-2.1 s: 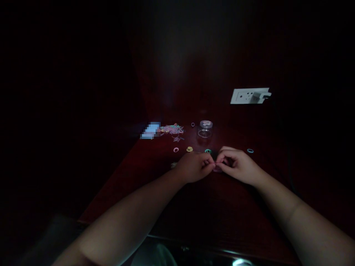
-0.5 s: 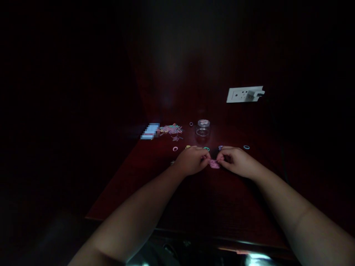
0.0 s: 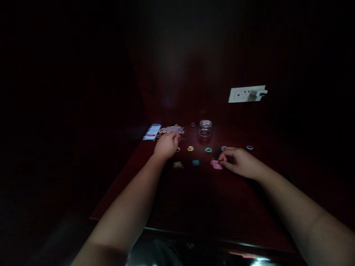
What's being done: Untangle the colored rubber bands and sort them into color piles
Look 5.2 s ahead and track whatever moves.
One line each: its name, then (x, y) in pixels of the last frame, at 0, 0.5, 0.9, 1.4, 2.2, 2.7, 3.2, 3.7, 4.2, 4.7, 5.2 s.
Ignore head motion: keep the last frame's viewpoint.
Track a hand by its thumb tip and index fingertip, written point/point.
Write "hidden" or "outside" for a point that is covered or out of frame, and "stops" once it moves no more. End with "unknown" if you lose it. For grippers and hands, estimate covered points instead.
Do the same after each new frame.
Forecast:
yellow rubber band: hidden hidden hidden (195, 138) (213, 154) (214, 156) stops
left hand: (177, 138)/(180, 138) (170, 142)/(175, 142) (171, 144)/(177, 142) (187, 143)/(195, 141) (210, 157)/(211, 152) (209, 157)/(211, 157) stops
right hand: (222, 162)/(220, 163) (222, 159)/(220, 161) (222, 158)/(222, 162) (221, 154)/(220, 156) (218, 155)/(217, 159) (217, 157)/(217, 160) stops

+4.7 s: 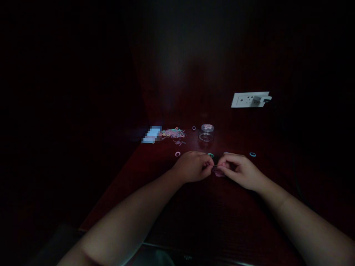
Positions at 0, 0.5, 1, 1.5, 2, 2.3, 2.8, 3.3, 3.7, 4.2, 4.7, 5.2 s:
yellow rubber band: (215, 166) (215, 166) (216, 167) (216, 165) (216, 166) (216, 166) (215, 167) (215, 167) (202, 162) (177, 166) stops
left hand: (211, 167)/(212, 167) (212, 167)/(213, 166) (213, 168)/(213, 167) (211, 167)/(211, 167) (211, 168)/(212, 166) (214, 170)/(215, 166) (212, 167)/(213, 168) (211, 167)/(211, 167) (199, 161)/(198, 163) (174, 166)/(174, 167) (173, 167)/(176, 167) (173, 169)/(176, 168)

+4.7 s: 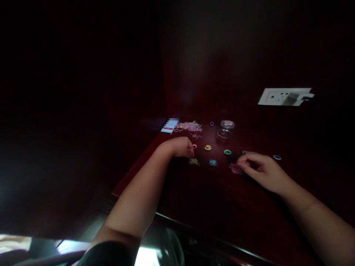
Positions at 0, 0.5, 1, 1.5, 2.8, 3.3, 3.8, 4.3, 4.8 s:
purple rubber band: hidden hidden hidden hidden (192, 136) (192, 136) (228, 153) (234, 160) (234, 161)
left hand: (189, 158)/(192, 158) (189, 159)/(193, 159) (188, 140)/(190, 142) (191, 139)/(195, 138) (190, 138)/(191, 137) (190, 137)/(191, 137) (222, 153)/(223, 152) (229, 160)/(227, 158) (230, 161)/(229, 159)
right hand: (237, 164)/(238, 168) (238, 164)/(238, 168) (238, 165)/(239, 168) (238, 164)/(239, 169) (236, 165)/(239, 170) (237, 164)/(240, 169) (239, 160)/(237, 154) (238, 162)/(237, 165) (238, 162)/(237, 165)

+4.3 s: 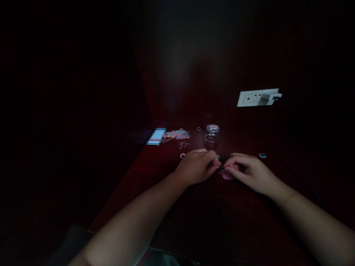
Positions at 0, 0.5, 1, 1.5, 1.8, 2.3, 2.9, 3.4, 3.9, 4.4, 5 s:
left hand: (217, 167)/(215, 166) (218, 168)/(217, 167) (219, 168)/(218, 167) (220, 170)/(217, 167) (219, 168)/(217, 167) (221, 172)/(223, 167) (218, 169)/(219, 168) stops

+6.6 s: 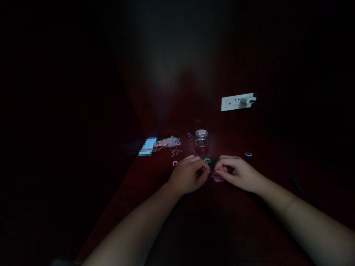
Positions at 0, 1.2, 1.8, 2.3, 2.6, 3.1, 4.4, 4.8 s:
purple rubber band: (212, 171) (242, 168) (246, 169) (246, 169) (246, 170) hidden hidden hidden
lavender rubber band: hidden hidden hidden hidden hidden hidden (172, 155) (184, 152)
left hand: (208, 172)/(209, 173) (204, 169)/(204, 171) (203, 169)/(203, 171) (203, 170)/(203, 172) (202, 169)/(203, 171) (182, 153)/(183, 155) (169, 159)/(174, 157) (179, 156)/(182, 154)
right hand: (215, 171)/(217, 175) (243, 166)/(243, 168) (250, 172)/(250, 172) (247, 173)/(251, 174) (249, 174)/(252, 174) (247, 159)/(252, 160) (236, 155)/(242, 158) (237, 156)/(241, 158)

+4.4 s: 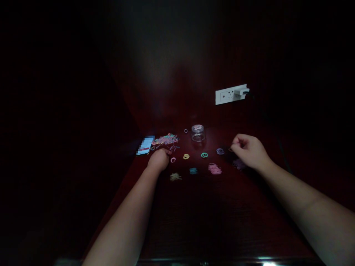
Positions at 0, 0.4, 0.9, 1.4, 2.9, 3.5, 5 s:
lavender rubber band: (170, 152) (182, 148) (207, 162) (209, 163) (208, 162) (209, 165) (209, 166)
left hand: (167, 157)/(172, 154) (176, 152)/(180, 150) (200, 165)/(205, 164) (201, 166)/(207, 165) (201, 165)/(205, 162) (205, 166)/(206, 165) (203, 166)/(205, 165)
right hand: (232, 147)/(237, 149) (232, 148)/(236, 149) (214, 165)/(215, 161) (211, 164)/(215, 166) (210, 164)/(215, 166) (211, 167)/(214, 169) (212, 169)/(211, 165)

